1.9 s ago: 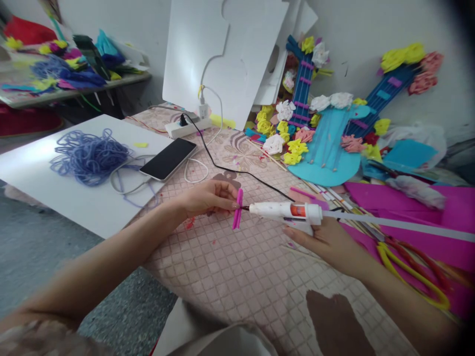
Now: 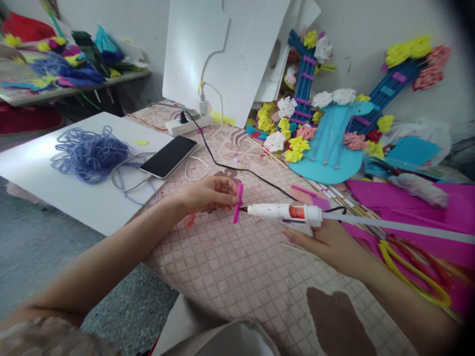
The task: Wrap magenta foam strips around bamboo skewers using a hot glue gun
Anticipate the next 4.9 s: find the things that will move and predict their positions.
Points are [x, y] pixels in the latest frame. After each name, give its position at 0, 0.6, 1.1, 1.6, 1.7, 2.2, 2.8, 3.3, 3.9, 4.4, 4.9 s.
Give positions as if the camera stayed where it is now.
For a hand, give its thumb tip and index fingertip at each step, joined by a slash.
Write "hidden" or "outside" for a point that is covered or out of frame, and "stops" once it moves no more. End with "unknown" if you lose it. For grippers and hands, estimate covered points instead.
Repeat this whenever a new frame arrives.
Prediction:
white hot glue gun: [288, 213] [292, 199] [279, 153] [261, 155] [261, 157] [262, 151] [258, 148] [252, 154] [247, 160] [245, 175] [249, 174]
magenta foam-wrapped skewer piece: [238, 203] [239, 208] [242, 214] [246, 211] [247, 211] [252, 215] [253, 219] [251, 220] [253, 242] [275, 253] [285, 240]
left hand: [241, 203]/[238, 196] [242, 208]/[240, 200] [244, 216]/[240, 207] [250, 211]/[245, 204] [251, 211]/[246, 204] [255, 216]/[251, 208] [256, 220]/[250, 211] [254, 221]/[250, 212] [257, 243]/[255, 230] [279, 255]/[272, 241] [288, 242]/[281, 230]
right hand: [284, 229]/[280, 230] [284, 216]/[277, 209] [274, 167]/[275, 166] [261, 169]/[264, 159] [260, 170]/[263, 158] [262, 164]/[264, 159] [261, 161]/[260, 157] [254, 167]/[256, 159] [260, 176]/[257, 172] [256, 189]/[258, 177] [307, 216]/[297, 204]

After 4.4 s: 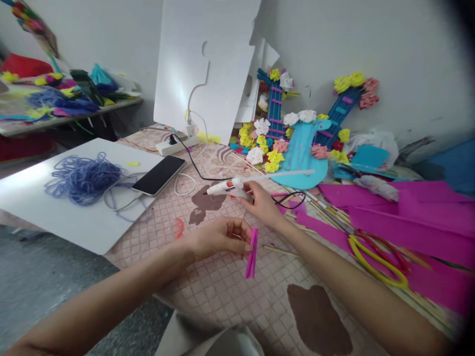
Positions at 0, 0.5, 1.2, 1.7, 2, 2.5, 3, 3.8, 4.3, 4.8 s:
magenta foam-wrapped skewer piece: [252, 253] [260, 241] [287, 231] [285, 230] [285, 231] [288, 231] [287, 227] stops
left hand: [254, 253]/[251, 243] [262, 242]/[258, 233] [290, 231]/[282, 224] [288, 228]/[279, 223] [289, 228]/[279, 223] [291, 228]/[285, 224] [291, 224]/[283, 222] [293, 229]/[286, 222] [292, 225]/[283, 221] [289, 219]/[280, 217]
right hand: [239, 198]/[239, 188] [278, 218]/[270, 209] [299, 232]/[288, 224] [295, 235]/[286, 224] [293, 236]/[285, 224] [296, 237]/[285, 225] [291, 240]/[285, 227] [293, 242]/[286, 231] [293, 243]/[286, 228] [292, 240]/[287, 226]

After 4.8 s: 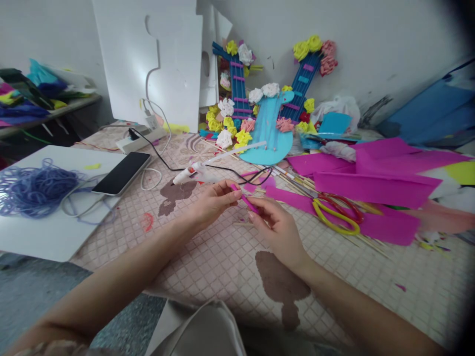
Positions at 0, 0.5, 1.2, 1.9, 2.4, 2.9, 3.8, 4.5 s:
magenta foam-wrapped skewer piece: [246, 201] [242, 196] [246, 199] [251, 212] [248, 205] [248, 205] [247, 209] [248, 211]
left hand: [244, 193]/[239, 193] [238, 188]/[234, 187] [243, 194]/[239, 193] [250, 205]/[249, 202] [252, 207]/[251, 201] [249, 196]/[245, 204] [249, 199]/[246, 204] [246, 196]/[240, 201]
right hand: [252, 213]/[246, 200] [261, 209]/[256, 192] [250, 214]/[245, 194] [251, 206]/[253, 222] [247, 212]/[248, 215] [248, 212]/[251, 215] [243, 223]/[243, 213] [250, 209]/[250, 220]

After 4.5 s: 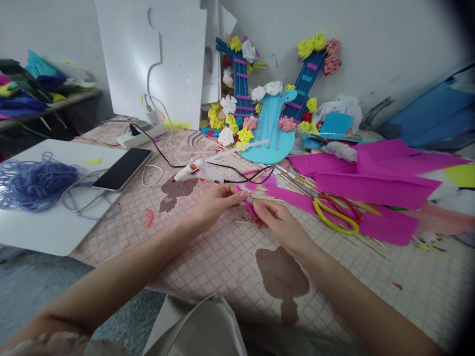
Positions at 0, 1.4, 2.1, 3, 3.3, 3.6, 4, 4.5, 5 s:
magenta foam-wrapped skewer piece: [250, 209] [247, 199] [259, 198] [266, 201] [266, 208] [262, 215] [259, 227] [252, 217] [250, 215]
left hand: [248, 194]/[241, 199] [253, 202]/[248, 205] [236, 179]/[244, 193] [268, 197]/[261, 193] [262, 200]/[255, 204] [266, 212]/[260, 215] [266, 224]/[265, 227] [259, 215]/[257, 216] [257, 214]/[262, 215]
right hand: [251, 207]/[252, 218] [249, 212]/[252, 217] [259, 204]/[261, 212] [265, 204]/[263, 211] [271, 198]/[267, 209] [287, 187]/[273, 191] [281, 193]/[253, 199] [297, 182]/[292, 200] [270, 204]/[263, 209]

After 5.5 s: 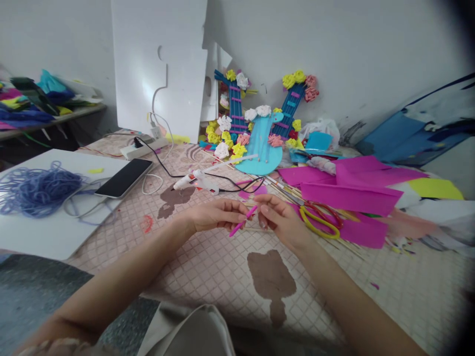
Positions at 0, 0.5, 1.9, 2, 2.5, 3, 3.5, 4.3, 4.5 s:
magenta foam-wrapped skewer piece: [243, 221] [245, 223] [245, 217] [245, 218] [246, 214] [249, 211] stops
left hand: [249, 221]/[248, 221] [251, 224]/[252, 225] [252, 219]/[248, 224] [252, 219]/[248, 224] [250, 212]/[245, 219] [251, 217]/[246, 218] [252, 215]/[252, 211] stops
right hand: [262, 206]/[259, 202] [262, 205]/[253, 208] [251, 214]/[252, 210] [250, 215]/[251, 211] [259, 205]/[260, 206] [261, 204]/[262, 204] [255, 213]/[256, 210] [256, 213]/[257, 203] [255, 214]/[256, 213]

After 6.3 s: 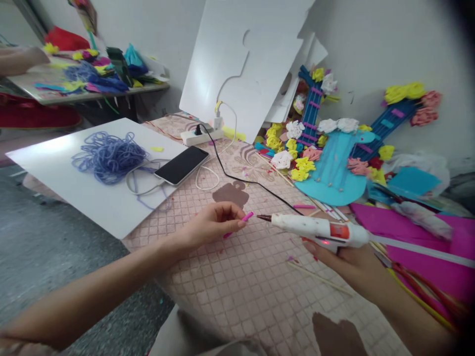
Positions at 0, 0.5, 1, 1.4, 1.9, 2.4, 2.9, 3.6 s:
white hot glue gun: [319, 229] [313, 227] [311, 228] [310, 228] [309, 226] [278, 165] [267, 170] [271, 171]
magenta foam-wrapped skewer piece: [239, 224] [239, 225] [239, 225] [239, 226] [239, 225] [259, 233] [264, 232] [266, 232]
left hand: [249, 224]/[243, 225] [249, 225]/[243, 225] [248, 225]/[243, 225] [248, 225]/[243, 225] [249, 225]/[243, 225] [271, 233]/[263, 232] [277, 234]/[269, 232] [279, 234]/[271, 232]
right hand: [305, 243]/[299, 235] [300, 240]/[293, 231] [299, 239]/[295, 228] [299, 238]/[298, 229] [298, 236]/[297, 230] [271, 179]/[269, 177] [266, 183]/[268, 174] [283, 200]/[287, 181]

